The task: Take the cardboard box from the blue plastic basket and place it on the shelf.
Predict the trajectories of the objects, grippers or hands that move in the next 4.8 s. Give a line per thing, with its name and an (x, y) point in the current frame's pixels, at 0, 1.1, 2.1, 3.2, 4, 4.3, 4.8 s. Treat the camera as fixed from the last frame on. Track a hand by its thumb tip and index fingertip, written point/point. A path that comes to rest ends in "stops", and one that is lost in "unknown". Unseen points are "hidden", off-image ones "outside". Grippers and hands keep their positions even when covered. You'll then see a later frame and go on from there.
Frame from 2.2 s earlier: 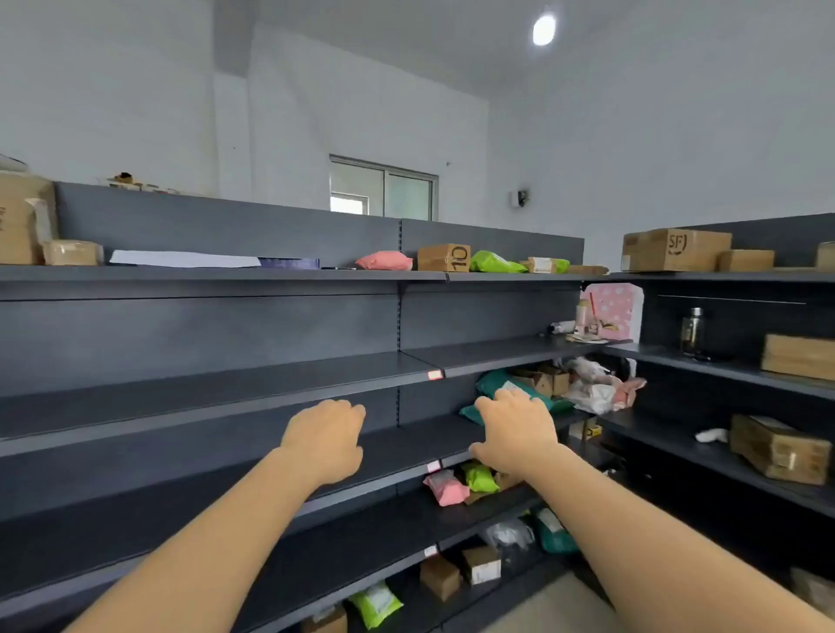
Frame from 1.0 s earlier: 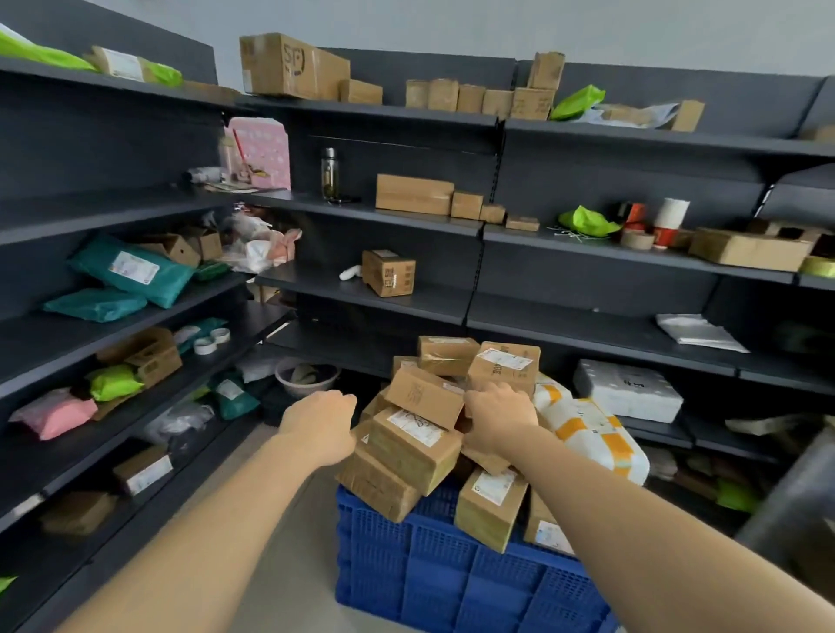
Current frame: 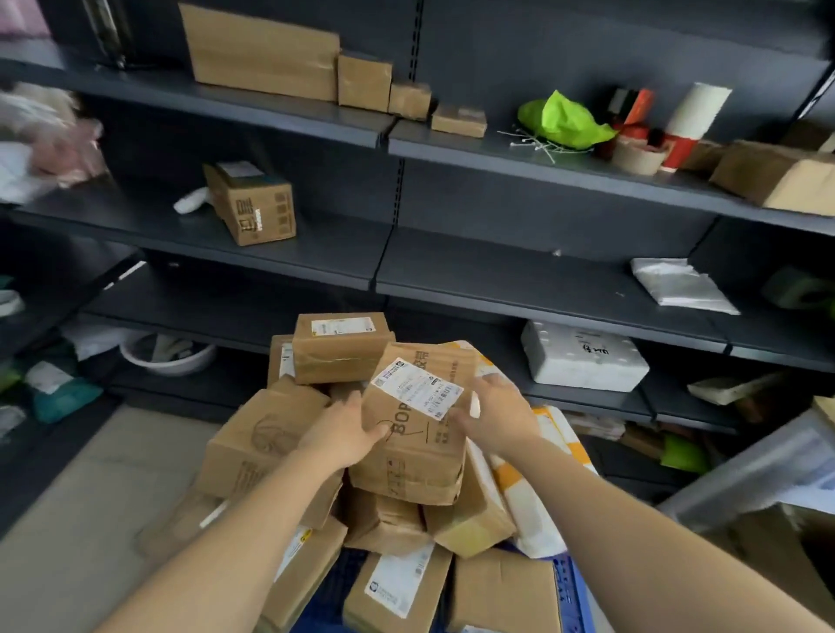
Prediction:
large taped cardboard box with BOPP print: (415, 420) (457, 419) (380, 424) hidden hidden hidden hidden
left hand: (389, 423)/(362, 391) (418, 410)/(380, 384) (378, 447)/(319, 442) unknown
right hand: (450, 404)/(463, 383) (495, 367)/(505, 377) (442, 409)/(454, 406) unknown

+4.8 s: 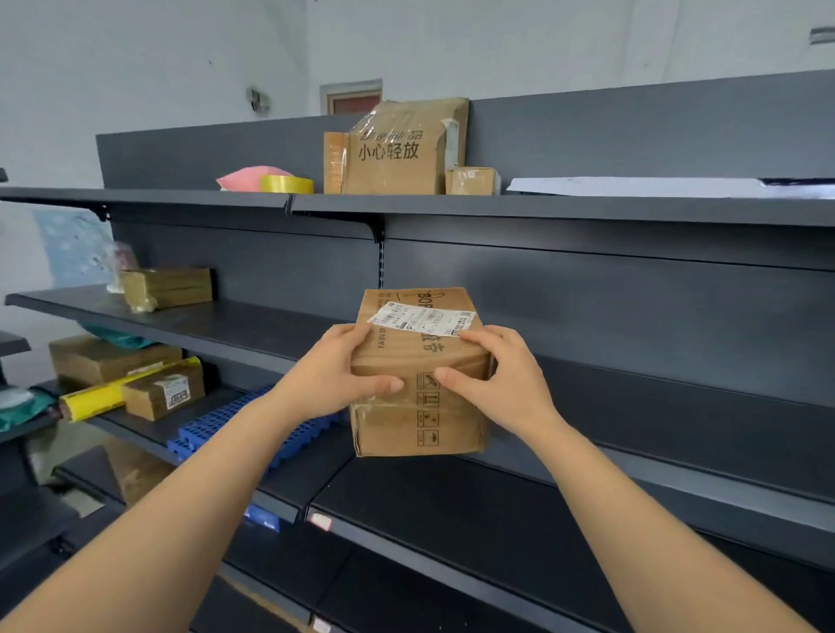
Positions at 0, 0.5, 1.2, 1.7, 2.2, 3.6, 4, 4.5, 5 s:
large taped cardboard box with BOPP print: (417, 372) (393, 342) (394, 332) stops
left hand: (404, 381)/(370, 314) (375, 320)/(372, 297) (363, 327)/(369, 293) (433, 384)/(453, 343) outside unknown
right hand: (438, 369)/(460, 327) (404, 323)/(418, 300) (394, 339)/(420, 295) (490, 425)/(525, 398) outside unknown

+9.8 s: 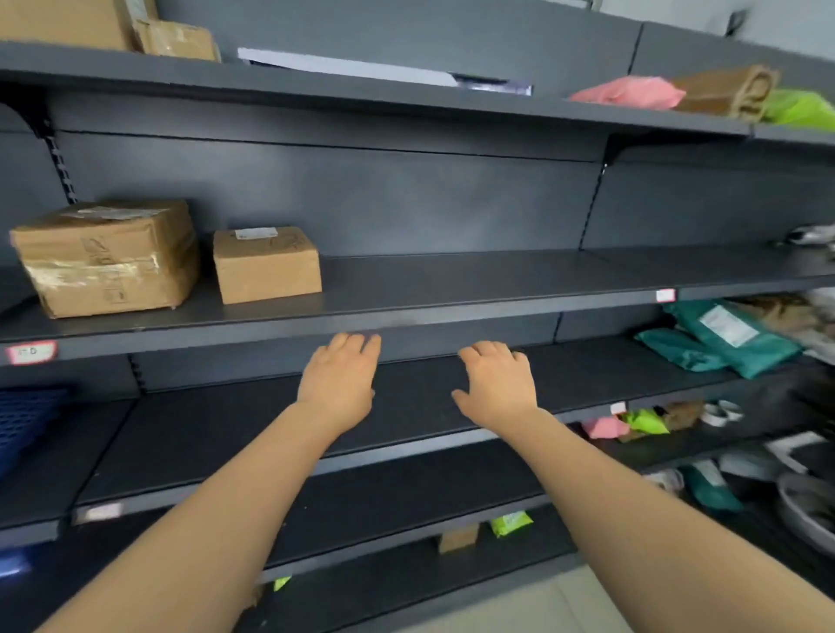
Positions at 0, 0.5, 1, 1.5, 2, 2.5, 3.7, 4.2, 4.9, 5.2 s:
cardboard box with label marked 1-8: hidden outside outside outside outside outside outside outside outside (392, 626)
left hand: (373, 384)/(375, 327) (585, 603)/(600, 533) outside unknown
right hand: (450, 385)/(461, 350) outside/(766, 619) unknown

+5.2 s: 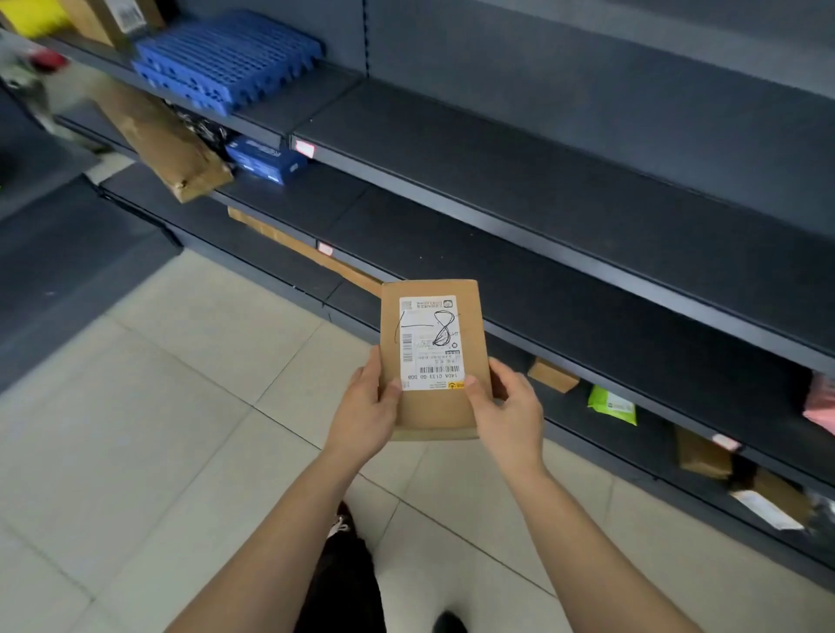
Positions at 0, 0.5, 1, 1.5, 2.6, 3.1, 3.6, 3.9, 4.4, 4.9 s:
cardboard box with label marked 1-8: (434, 358) (369, 250) (365, 224) (371, 209) (372, 224) stops
left hand: (396, 372)/(386, 334) (337, 270)/(328, 237) (353, 249)/(339, 214) (355, 228)/(354, 192) (364, 283)/(388, 259) (526, 504)/(578, 482) outside unknown
right hand: (470, 375)/(483, 355) (384, 266)/(396, 244) (358, 248)/(381, 222) (371, 229)/(391, 207) (405, 322)/(432, 299) outside unknown

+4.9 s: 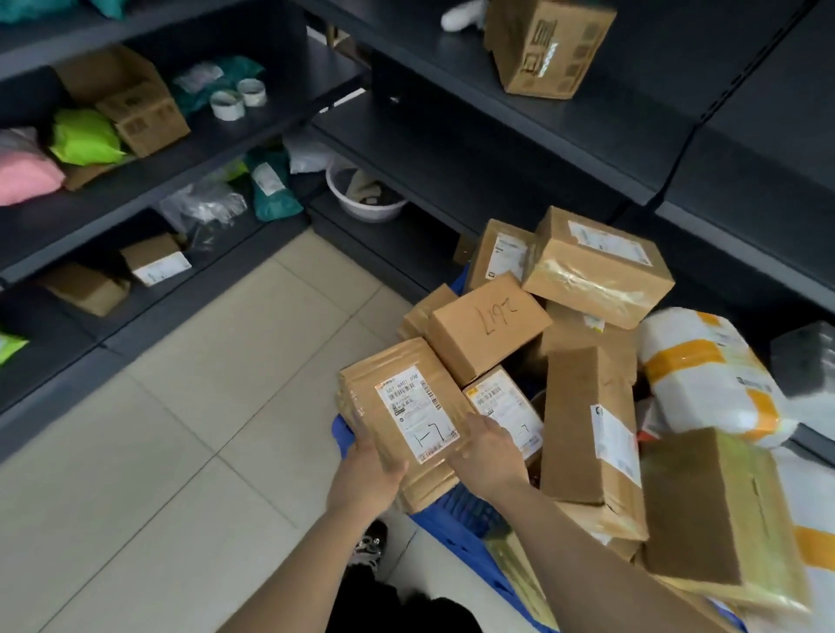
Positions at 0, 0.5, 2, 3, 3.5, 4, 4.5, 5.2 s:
left hand: (411, 456)/(373, 418) (391, 484)/(375, 454) unknown

